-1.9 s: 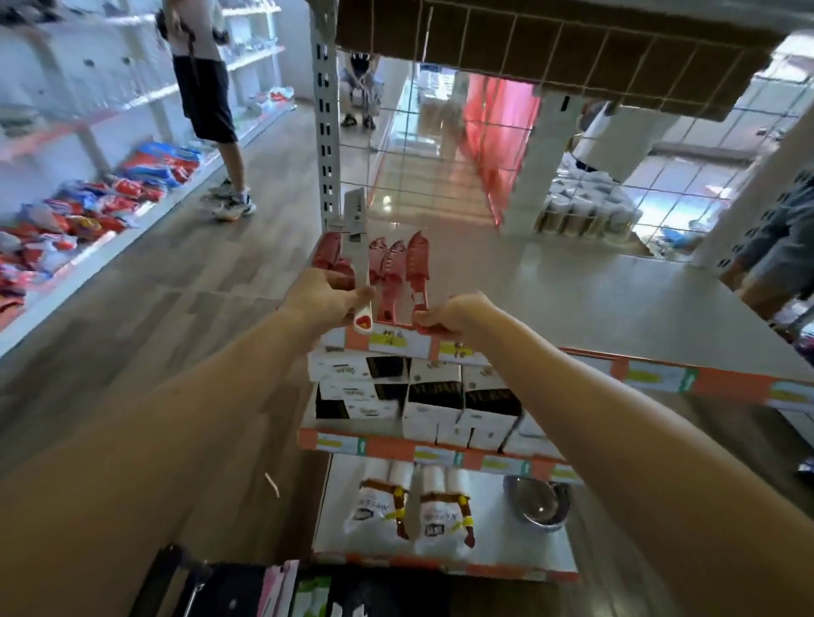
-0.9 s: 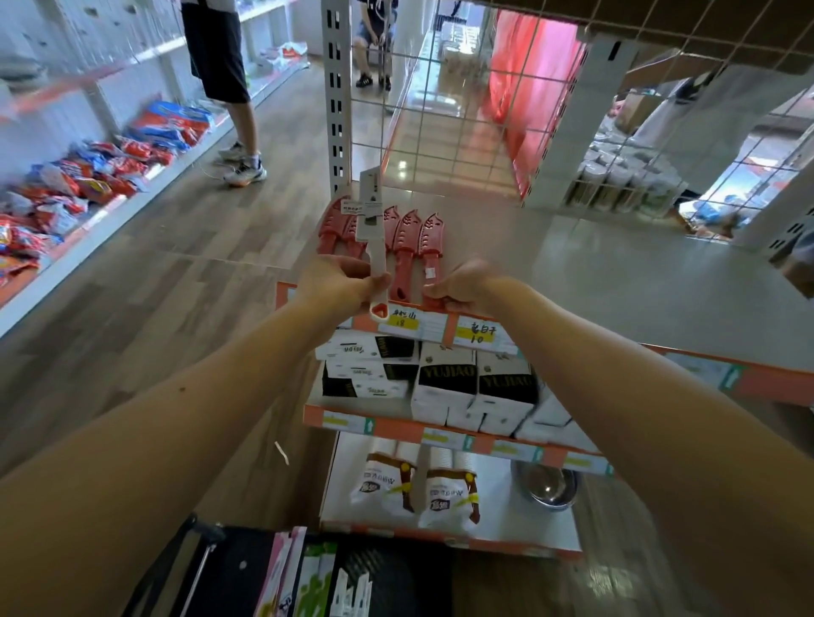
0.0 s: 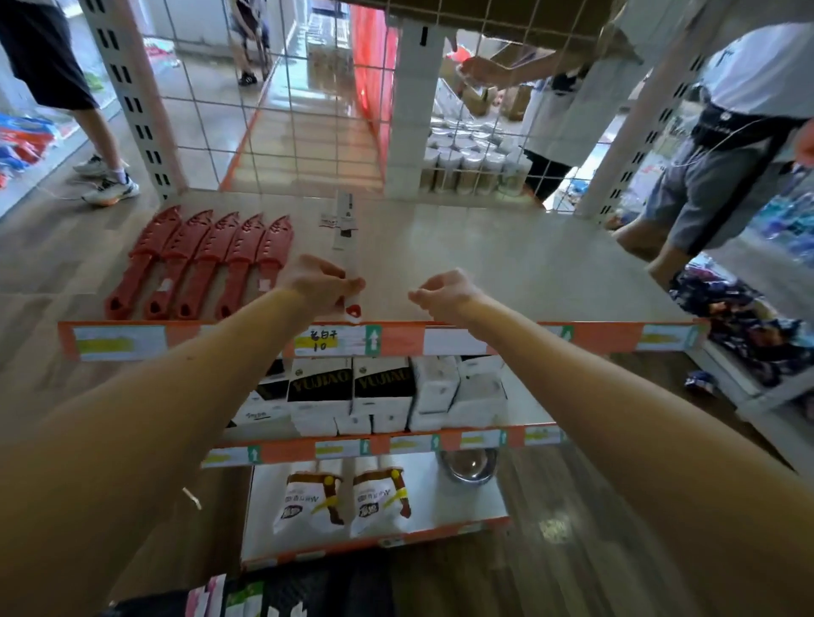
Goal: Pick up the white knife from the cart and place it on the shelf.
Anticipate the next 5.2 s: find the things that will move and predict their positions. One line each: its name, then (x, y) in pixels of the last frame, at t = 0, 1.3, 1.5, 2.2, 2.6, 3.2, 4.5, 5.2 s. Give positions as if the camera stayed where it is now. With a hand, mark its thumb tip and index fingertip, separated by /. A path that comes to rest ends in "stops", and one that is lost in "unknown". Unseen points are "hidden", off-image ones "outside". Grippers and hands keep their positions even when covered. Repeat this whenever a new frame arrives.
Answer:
white sheathed knife: (346, 252) (328, 263) stops
left hand: (364, 282)/(355, 285) (340, 286)/(324, 266) (327, 287)/(313, 249) (245, 545)/(240, 474) outside outside outside outside
right hand: (406, 288)/(414, 297) (398, 289)/(399, 285) (375, 298)/(377, 273) (309, 550)/(311, 493) outside outside outside outside

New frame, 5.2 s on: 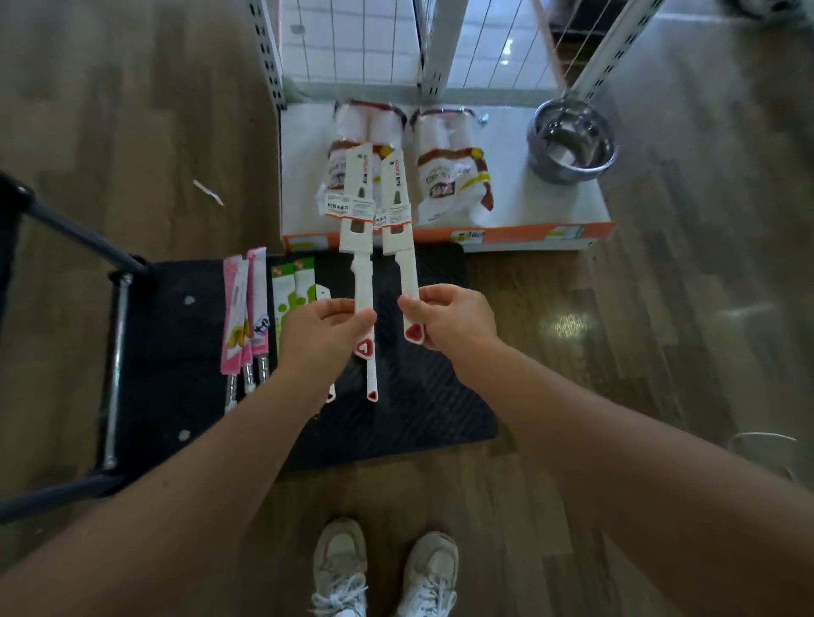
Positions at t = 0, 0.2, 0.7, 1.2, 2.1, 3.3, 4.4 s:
white sheathed knife: (360, 248) (367, 154) hidden hidden hidden hidden hidden
white sheathed knife: (402, 247) (450, 150) hidden hidden hidden hidden hidden
left hand: (374, 310)/(368, 303) (391, 237)/(382, 227) unknown
right hand: (400, 295)/(406, 294) (442, 231)/(442, 232) unknown

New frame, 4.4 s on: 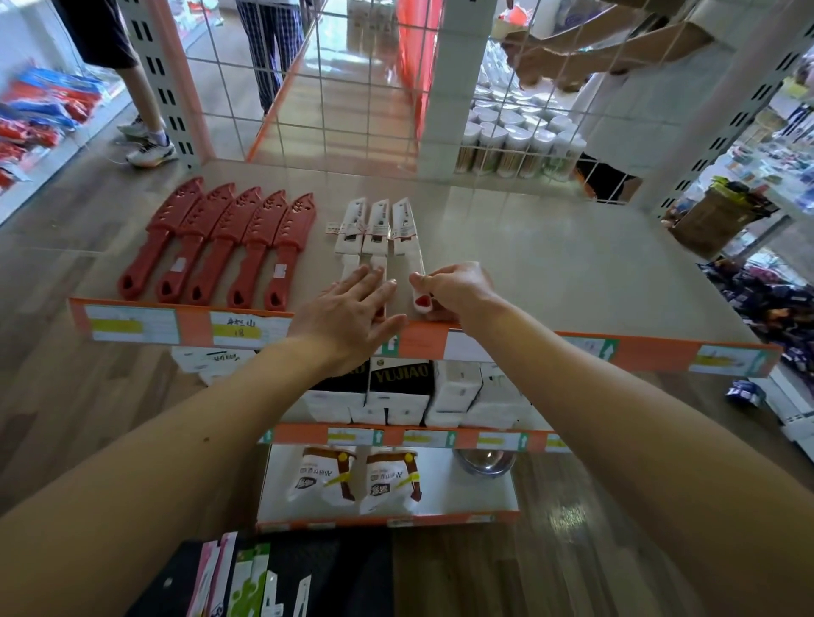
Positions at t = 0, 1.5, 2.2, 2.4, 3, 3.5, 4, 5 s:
white sheathed knife: (301, 597) (301, 597) (301, 597) (301, 597) (301, 597) (301, 597) (301, 597) outside
white sheathed knife: (270, 595) (270, 595) (270, 595) (270, 595) (270, 595) (270, 595) (270, 595) outside
left hand: (405, 311)/(395, 266) (403, 324)/(391, 277) (295, 464)/(299, 389) (272, 548)/(274, 469) outside outside outside outside
right hand: (405, 275)/(417, 287) (401, 292)/(409, 281) (344, 454)/(351, 403) (316, 532)/(321, 479) outside outside outside outside

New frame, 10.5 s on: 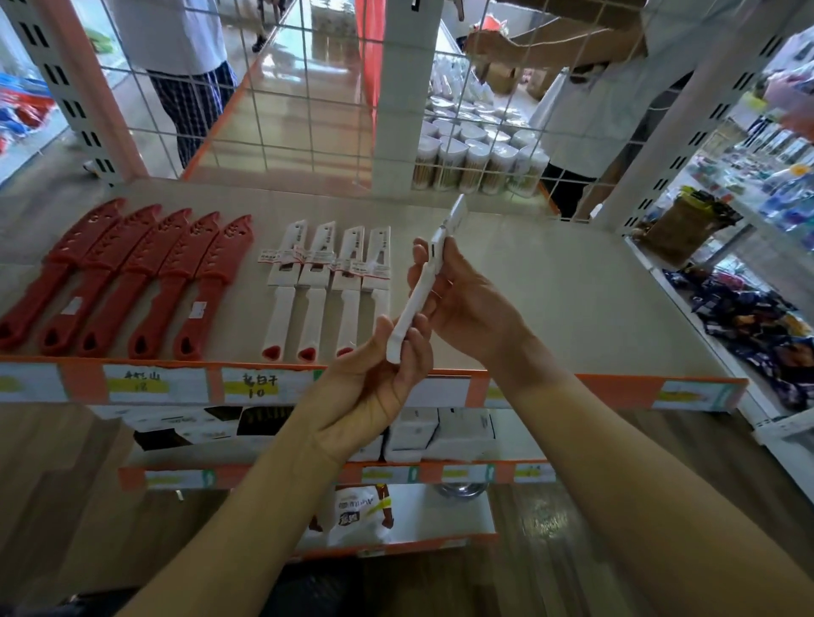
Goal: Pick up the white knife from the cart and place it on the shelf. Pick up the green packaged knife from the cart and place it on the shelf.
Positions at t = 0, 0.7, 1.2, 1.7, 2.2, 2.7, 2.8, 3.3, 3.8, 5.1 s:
white sheathed knife: (427, 274) (419, 279) (404, 290) (412, 292) stops
left hand: (425, 327)/(460, 330) (353, 291)/(343, 256) (341, 312)/(338, 284) (339, 322)/(336, 288) (347, 327)/(344, 295) (328, 330)/(327, 293) (314, 337)/(312, 300) (80, 592)/(105, 517) outside outside
right hand: (438, 237)/(412, 245) (410, 250)/(408, 259) (390, 264)/(399, 270) (398, 269)/(407, 273) (399, 270)/(411, 273) (397, 271)/(414, 254) (392, 280)/(410, 260) (264, 505)/(305, 457) outside outside

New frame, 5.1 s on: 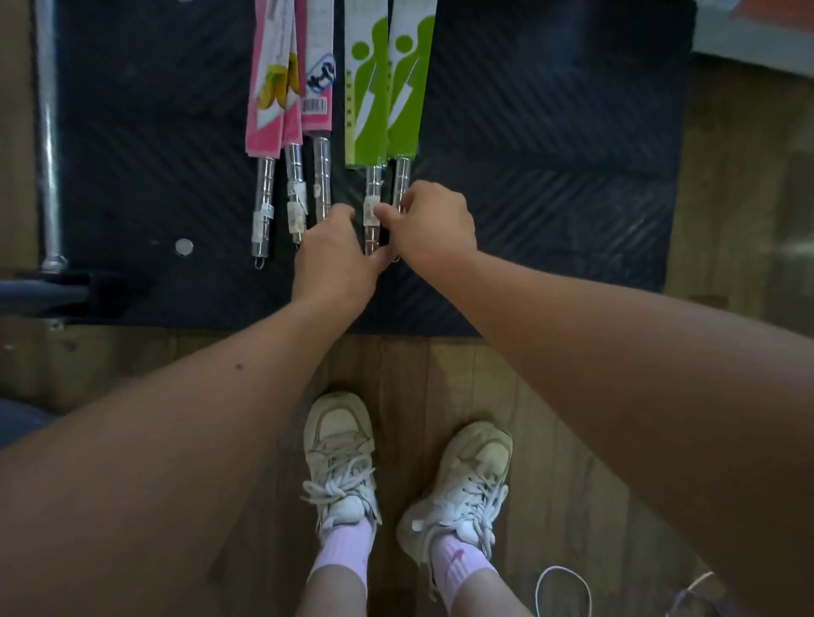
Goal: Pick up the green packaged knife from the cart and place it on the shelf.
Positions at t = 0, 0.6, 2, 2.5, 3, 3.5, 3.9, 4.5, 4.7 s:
left hand: (392, 239)/(351, 210) (417, 236)/(397, 240) unknown
right hand: (377, 197)/(396, 206) (401, 192)/(414, 206) unknown

